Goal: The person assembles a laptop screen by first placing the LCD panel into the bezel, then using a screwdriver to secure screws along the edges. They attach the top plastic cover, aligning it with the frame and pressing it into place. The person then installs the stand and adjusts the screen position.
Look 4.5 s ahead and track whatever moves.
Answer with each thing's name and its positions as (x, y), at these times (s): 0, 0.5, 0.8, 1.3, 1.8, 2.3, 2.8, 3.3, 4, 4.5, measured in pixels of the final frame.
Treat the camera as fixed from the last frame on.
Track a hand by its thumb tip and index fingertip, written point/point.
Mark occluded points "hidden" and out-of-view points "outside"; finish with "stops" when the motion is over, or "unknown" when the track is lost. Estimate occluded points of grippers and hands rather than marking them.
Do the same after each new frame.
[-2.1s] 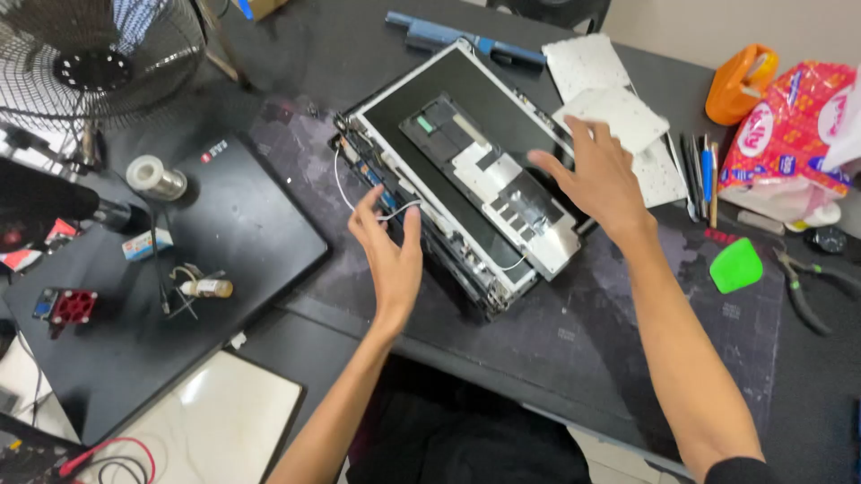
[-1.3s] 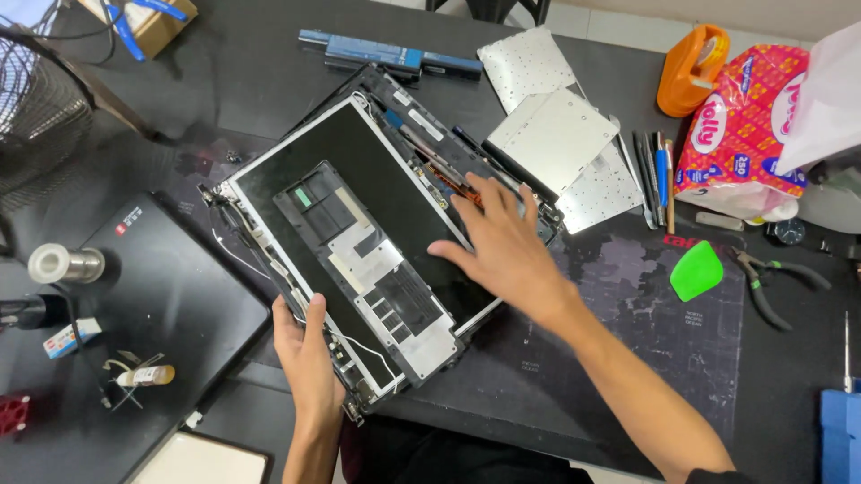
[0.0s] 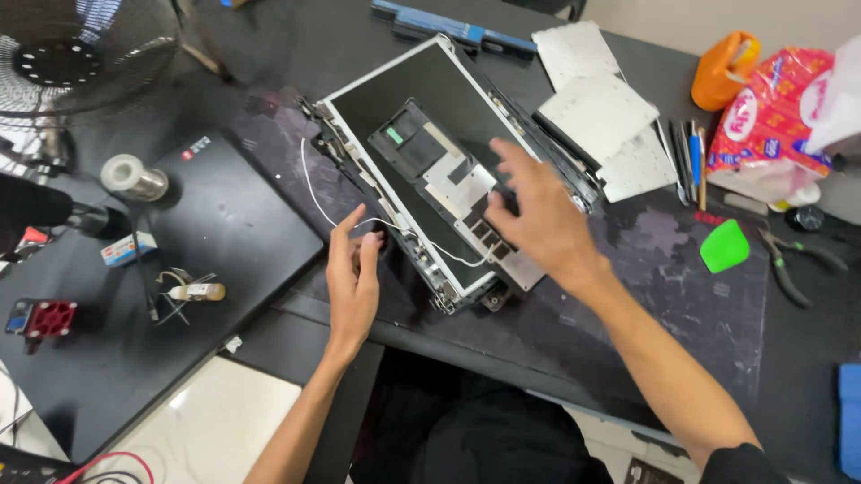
laptop LCD screen assembly with hinges and wires: (444, 168) (444, 168) (444, 168) (444, 168) (455, 178) (433, 162) (401, 131) (365, 144) (313, 212) (254, 339)
black and silver laptop access cover: (455, 188) (471, 191) (498, 178) (661, 173) (641, 168) (641, 168) (641, 168) (641, 168) (641, 168) hidden
left hand: (370, 238)/(362, 209) (353, 249)/(355, 240) (314, 276)/(317, 276) (293, 249)/(300, 275) (370, 182)/(357, 167) (376, 183)/(365, 174) (348, 187)/(336, 166) (328, 213)/(303, 134) (225, 227)/(260, 170) (241, 317)/(237, 282)
right hand: (485, 207)/(501, 146) (486, 260)/(516, 193) (522, 246)/(550, 185) (665, 234)/(707, 197) (509, 131)/(524, 105) (502, 119)/(521, 103) (531, 110)/(527, 113) (529, 110)/(529, 113) (473, 137)/(456, 141) (431, 222)/(424, 202)

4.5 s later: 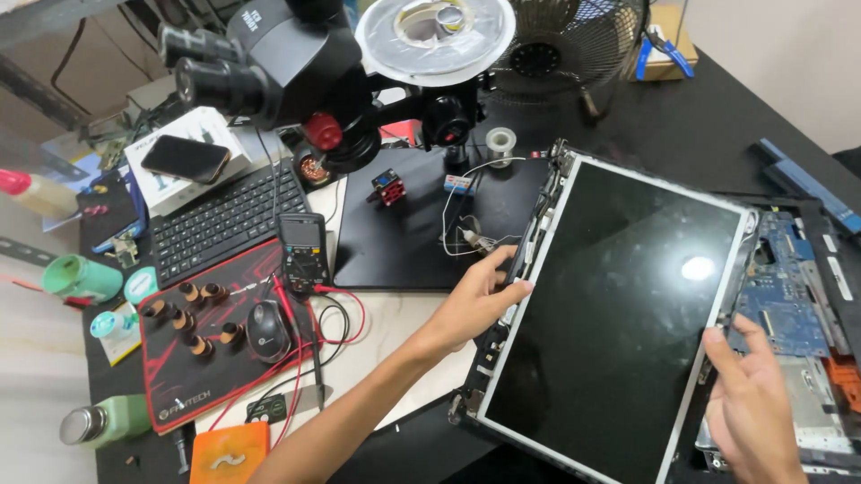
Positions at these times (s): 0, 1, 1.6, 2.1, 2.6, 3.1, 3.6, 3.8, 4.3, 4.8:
laptop LCD screen assembly with hinges and wires: (619, 316) (644, 328) (657, 333) (653, 336) (646, 338) (642, 336) (654, 332) (658, 332) (658, 324) (630, 348)
left hand: (532, 288)/(539, 263) (530, 314)/(534, 303) (531, 321)/(530, 306) (526, 319)/(529, 306) (522, 317)/(523, 310) (517, 320)/(511, 310) (523, 326)/(518, 318) (525, 330)/(520, 320) (522, 328)/(516, 319) (521, 287)/(525, 283)
right hand: (715, 334)/(713, 313) (752, 371)/(766, 344) (754, 381)/(775, 339) (749, 375)/(769, 335) (742, 378)/(766, 347) (739, 383)/(770, 341) (752, 383)/(770, 351) (757, 384)/(774, 349) (753, 384)/(778, 348) (731, 387)/(744, 345)

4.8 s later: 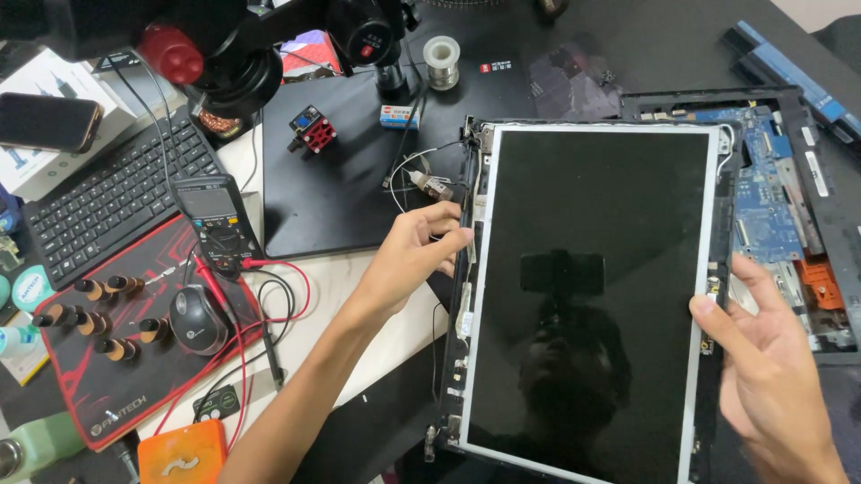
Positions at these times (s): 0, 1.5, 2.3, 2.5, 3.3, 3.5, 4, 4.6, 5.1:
laptop LCD screen assembly with hinges and wires: (595, 298) (610, 314) (603, 318) (602, 317) (597, 335) (613, 317) (655, 228) (658, 217) (658, 217)
left hand: (473, 232)/(477, 227) (482, 248)/(486, 257) (473, 240)/(481, 222) (473, 241)/(474, 226) (464, 218)/(468, 206) (481, 209)/(484, 201) (517, 161)/(527, 165) (541, 185)/(521, 150) (552, 172)/(540, 131)
right hand: (701, 304)/(713, 257) (714, 360)/(744, 290) (708, 356)/(731, 298) (708, 354)/(731, 297) (689, 303)/(682, 259) (701, 316)/(706, 252) (750, 224)/(757, 199) (778, 255)/(760, 228) (777, 247)/(767, 217)

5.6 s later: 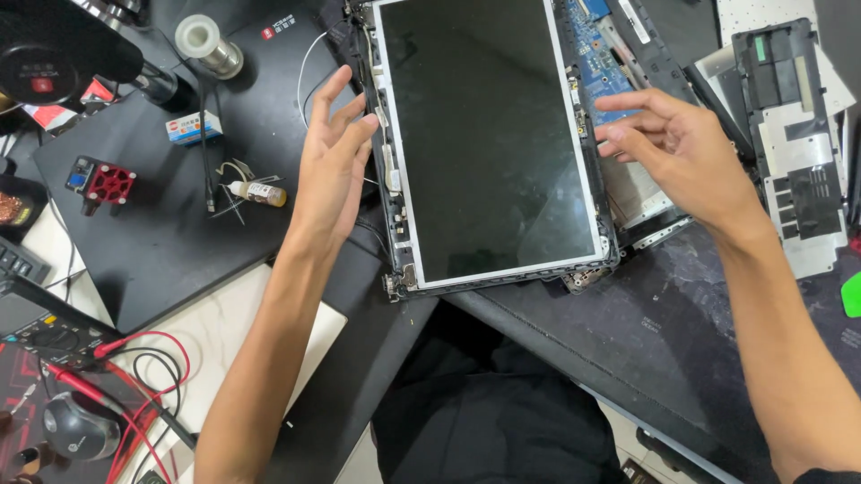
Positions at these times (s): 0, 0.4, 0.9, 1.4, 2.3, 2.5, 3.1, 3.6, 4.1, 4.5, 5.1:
laptop LCD screen assembly with hinges and wires: (487, 134) (489, 137) (467, 123) (409, 78) (508, 155) (497, 155) (513, 150) (523, 139) (507, 142) (514, 143) (525, 139)
black plastic screen bezel: (599, 114) (599, 114) (599, 114) (578, 116) outside (745, 121) (594, 129) (580, 129) outside (753, 119) (532, 156)
left hand: (371, 121)/(347, 69) (392, 133)/(378, 106) (365, 117)/(357, 92) (303, 89)/(293, 53) (431, 143)/(412, 122) (439, 148)/(416, 121) (426, 148)/(425, 120) (434, 154)/(411, 111) (406, 148)/(399, 109) (402, 139)/(406, 112) (401, 120)/(417, 115)
right hand: (612, 132)/(600, 104) (604, 149)/(604, 116) (626, 128)/(630, 98) (682, 106)/(700, 63) (756, 156)/(752, 108) (619, 181)/(608, 146) (481, 203)/(477, 169) (471, 207)/(463, 165) (762, 131)/(770, 89) (746, 168)/(768, 123) (632, 180)/(642, 139)

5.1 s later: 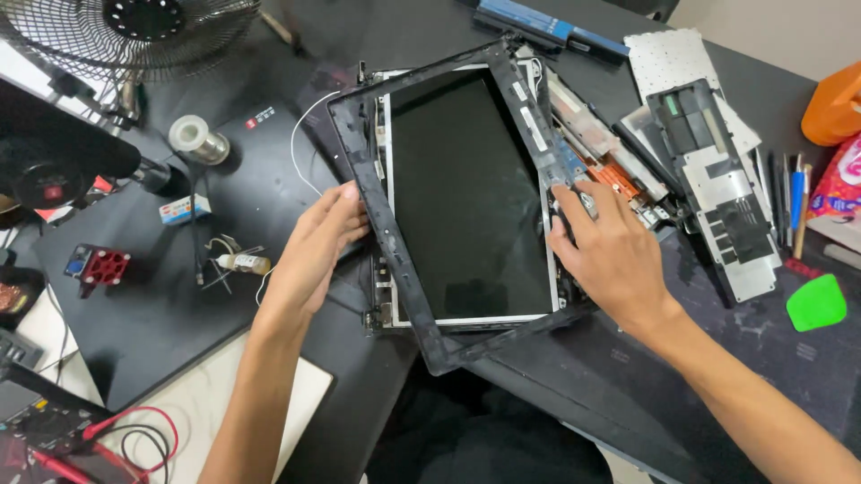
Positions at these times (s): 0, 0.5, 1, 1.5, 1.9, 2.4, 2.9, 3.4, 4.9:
laptop LCD screen assembly with hinges and wires: (460, 195) (456, 196) (498, 221) (504, 219) (480, 209) (477, 219) stops
black plastic screen bezel: (471, 208) (464, 205) (507, 215) (509, 214) (491, 215) stops
black screwdriver with blue cap: (643, 155) (622, 141) (622, 147) (577, 18) (631, 20) (630, 77) (670, 76) (467, 157) (431, 207)
small black and blue part: hidden hidden (342, 80) (342, 80) (342, 80) (342, 80) (345, 83) (327, 163) (379, 236)
left hand: (345, 193)/(363, 184) (361, 211)/(347, 185) (392, 234)/(388, 220) (392, 222)/(368, 204) (361, 206)/(367, 180) (338, 179)/(353, 158) (352, 94)/(346, 68) (346, 171)/(333, 141) (394, 241)/(383, 219)
right hand: (561, 219)/(561, 184) (588, 105)/(590, 94) (584, 100)/(591, 106) outside outside (685, 44)/(653, 10) (707, 49)/(650, 42) (480, 163)/(448, 152) (406, 227)/(402, 217)

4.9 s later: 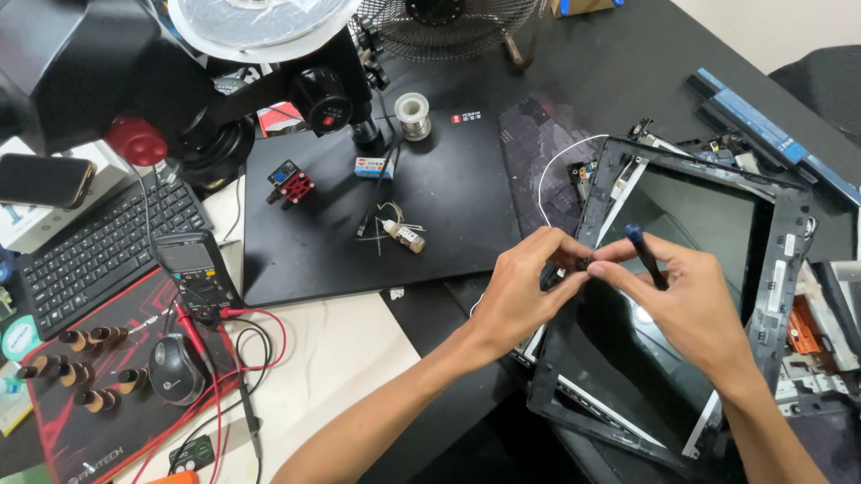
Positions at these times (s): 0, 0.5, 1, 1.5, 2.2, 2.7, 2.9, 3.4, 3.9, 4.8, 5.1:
black screwdriver with blue cap: (652, 266) (653, 270) (656, 270) (659, 268) (652, 261) (511, 209) (498, 201) (551, 200) (644, 271) (747, 263) (726, 259)
small black and blue part: (572, 266) (574, 264) (578, 268) (589, 264) (461, 204) (459, 207) stops
left hand: (585, 277)/(585, 253) (588, 274)/(586, 248) (594, 279)/(588, 255) (593, 278)/(597, 256) (466, 208)/(465, 197) (459, 211)/(462, 194) (456, 211)/(454, 191) (484, 215)/(478, 188) (567, 267)/(564, 247) (548, 258)/(545, 245) (549, 258)/(541, 246)
right hand: (600, 269)/(596, 259) (604, 262)/(605, 257) (607, 265)/(610, 259) (616, 264)/(611, 260) (611, 258)/(617, 249) (484, 219)/(490, 200) (473, 203)/(483, 190) (503, 204)/(508, 206) (588, 255)/(581, 254) (779, 264)/(797, 231) (750, 259)/(769, 239)

